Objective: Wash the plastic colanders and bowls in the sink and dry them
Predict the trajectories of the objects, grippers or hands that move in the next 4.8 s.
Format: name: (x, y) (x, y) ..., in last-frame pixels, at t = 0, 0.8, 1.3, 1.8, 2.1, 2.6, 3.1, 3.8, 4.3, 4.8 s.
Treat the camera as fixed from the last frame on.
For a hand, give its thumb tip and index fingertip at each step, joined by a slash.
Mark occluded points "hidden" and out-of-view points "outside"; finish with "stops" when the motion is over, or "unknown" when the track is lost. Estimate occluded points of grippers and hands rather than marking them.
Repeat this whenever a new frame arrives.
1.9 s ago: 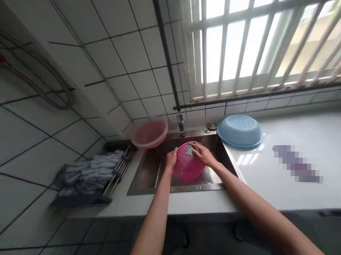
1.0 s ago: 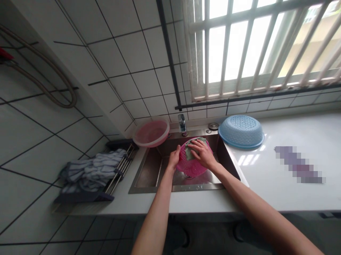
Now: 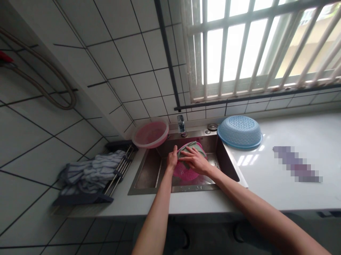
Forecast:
green scouring cloth: (190, 153) (189, 152) (196, 145) (197, 148) (191, 150) (188, 150) (188, 149) (190, 148) (192, 147) (190, 149)
left hand: (177, 145)/(181, 154) (180, 145)/(180, 155) (179, 145)/(178, 156) (184, 147)/(184, 156) (177, 148)/(181, 145) (175, 145)/(180, 154) (173, 145)/(178, 155) (178, 145)/(181, 156) (182, 147)/(183, 156) (182, 146)/(183, 156)
right hand: (189, 162)/(178, 159) (186, 160)/(178, 156) (200, 144)/(197, 138) (201, 145)/(198, 140) (195, 149)/(192, 143) (186, 162)/(177, 160) (189, 158)/(181, 155) (187, 161)/(179, 158) (194, 149)/(190, 145) (193, 150)/(189, 146)

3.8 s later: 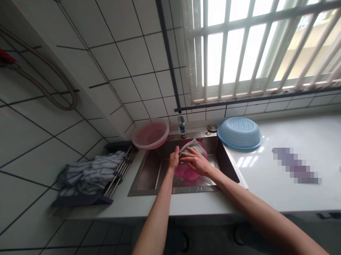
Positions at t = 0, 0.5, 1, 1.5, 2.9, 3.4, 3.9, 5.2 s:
green scouring cloth: (190, 149) (192, 148) (190, 151) (190, 150) (197, 147) (187, 151) (195, 149) (195, 148)
right hand: (187, 162)/(179, 159) (194, 150)/(190, 146) (193, 151)/(189, 147) (183, 166)/(176, 162) (199, 146)/(196, 142) (187, 158)/(181, 156) (194, 153)/(189, 146) (196, 149)/(193, 143)

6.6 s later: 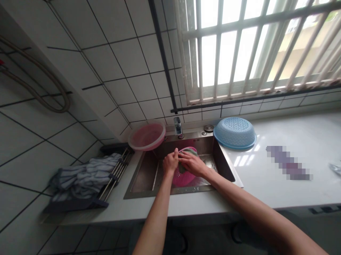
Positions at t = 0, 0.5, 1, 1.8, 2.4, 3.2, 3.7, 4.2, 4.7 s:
bright pink plastic colander: (184, 167) (185, 162) (189, 163) (192, 158) (187, 164) stops
green scouring cloth: (184, 160) (191, 153) (188, 154) (197, 148) (185, 157) (186, 154) (189, 153) (184, 154) (191, 152)
left hand: (177, 150)/(179, 157) (172, 148)/(174, 160) (176, 148)/(177, 158) (181, 151)/(183, 156) (174, 147)/(176, 160) (174, 148)/(177, 160) (173, 148)/(175, 161) (175, 148)/(178, 160) (178, 151)/(183, 149)
right hand: (183, 163)/(174, 160) (191, 150)/(188, 145) (184, 160)/(177, 157) (198, 146)/(195, 142) (186, 156)/(180, 152) (182, 163)/(175, 157) (194, 149)/(190, 146) (189, 153)/(184, 148) (194, 149)/(194, 145)

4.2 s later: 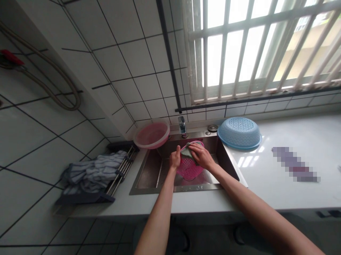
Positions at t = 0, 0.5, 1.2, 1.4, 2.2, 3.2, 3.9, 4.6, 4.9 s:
green scouring cloth: (188, 152) (195, 151) (187, 156) (190, 153) (195, 147) (189, 152) (196, 152) (202, 150) (195, 152)
left hand: (179, 146)/(182, 158) (182, 149)/(186, 148) (177, 146)/(182, 156) (175, 145)/(179, 157) unknown
right hand: (193, 151)/(188, 147) (198, 148)/(198, 144) (189, 157)/(183, 152) (195, 150)/(192, 145) (200, 145)/(197, 140) (192, 155)/(186, 151) (195, 151)/(192, 147) (201, 145)/(200, 142) (193, 152)/(191, 147)

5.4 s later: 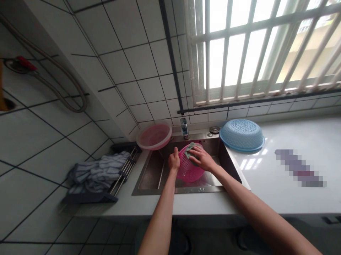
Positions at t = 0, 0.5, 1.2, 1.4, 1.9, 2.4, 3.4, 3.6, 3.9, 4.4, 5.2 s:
bright pink plastic colander: (191, 163) (192, 162) (194, 162) (193, 162) (189, 158) (189, 158) (188, 160) (185, 159) (183, 157) (184, 157) (193, 164)
green scouring cloth: (190, 151) (188, 154) (189, 156) (185, 157) (185, 153) (190, 149) (187, 148) (193, 146) (182, 157) (192, 145) (204, 151)
left hand: (176, 147)/(182, 157) (176, 148)/(185, 155) (179, 147)/(183, 157) (178, 147)/(180, 157) (170, 149)/(176, 153) (169, 151)/(173, 153) (170, 149)/(174, 154) (168, 149)/(173, 154) (164, 150)/(169, 154) (167, 149)/(172, 154) (193, 158)/(193, 158)
right hand: (191, 158)/(188, 152) (188, 162)/(183, 157) (189, 161)/(184, 158) (186, 163)/(181, 161) (187, 159)/(182, 150) (192, 157)/(186, 147) (187, 159)/(184, 147) (192, 154)/(191, 143) (185, 165)/(178, 156) (194, 154)/(188, 146) (197, 151)/(198, 154)

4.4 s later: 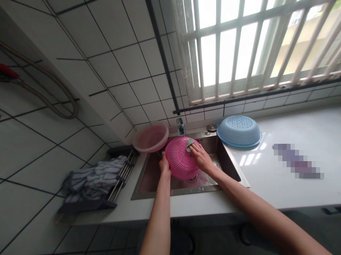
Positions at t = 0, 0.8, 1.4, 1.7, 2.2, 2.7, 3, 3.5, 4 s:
bright pink plastic colander: (183, 158) (192, 165) (191, 168) (193, 166) (186, 165) (184, 156) (184, 157) (189, 159) hidden
green scouring cloth: (190, 145) (202, 151) (203, 150) (204, 147) (216, 142) (210, 147) (207, 150) (200, 156) (202, 159)
left hand: (165, 151)/(170, 155) (192, 159)/(191, 158) (188, 154)/(187, 150) (182, 157)/(173, 151) (172, 160)/(173, 155) (168, 156)/(167, 149) (169, 155)/(169, 148) (175, 156)/(173, 146) unknown
right hand: (192, 154)/(186, 146) (196, 151)/(197, 154) (201, 154)/(200, 152) (200, 150)/(201, 149) (210, 139)/(213, 143) (205, 139)/(208, 149) (204, 140)/(206, 150) (198, 149)/(196, 154) (201, 146)/(204, 153)

